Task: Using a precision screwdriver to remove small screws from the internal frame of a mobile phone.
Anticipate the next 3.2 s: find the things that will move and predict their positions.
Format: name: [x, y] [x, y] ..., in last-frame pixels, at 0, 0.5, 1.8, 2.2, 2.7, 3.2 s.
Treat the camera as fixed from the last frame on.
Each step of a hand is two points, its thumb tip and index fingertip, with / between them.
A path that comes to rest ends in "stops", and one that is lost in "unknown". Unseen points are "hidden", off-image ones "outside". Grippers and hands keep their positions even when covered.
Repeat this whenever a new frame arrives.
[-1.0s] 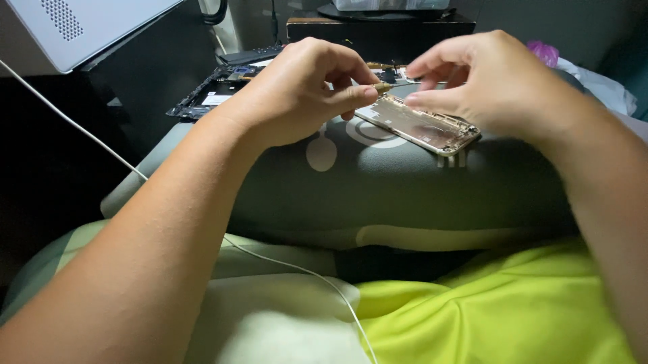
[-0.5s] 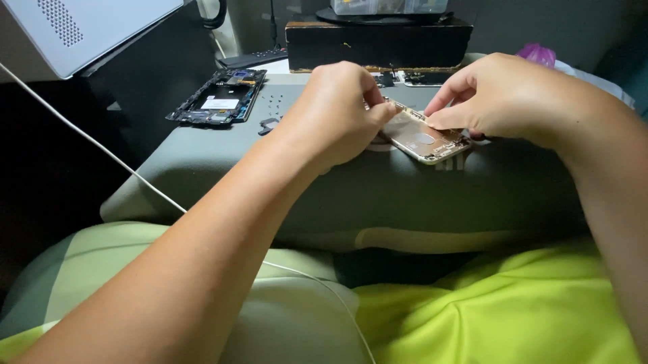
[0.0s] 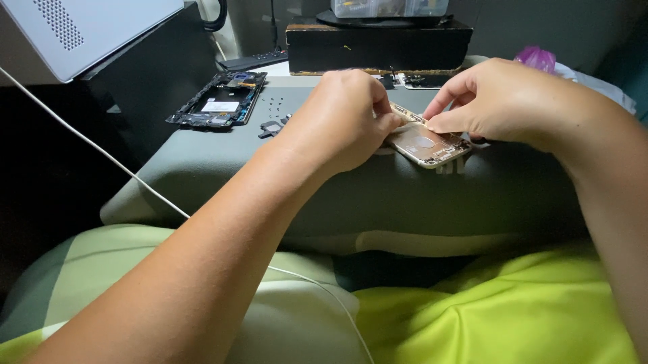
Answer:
left hand: [400, 119]/[384, 128] [399, 120]/[383, 127] [403, 107]/[390, 127] [400, 121]/[406, 122] [394, 118]/[406, 122] [399, 123]/[407, 115]

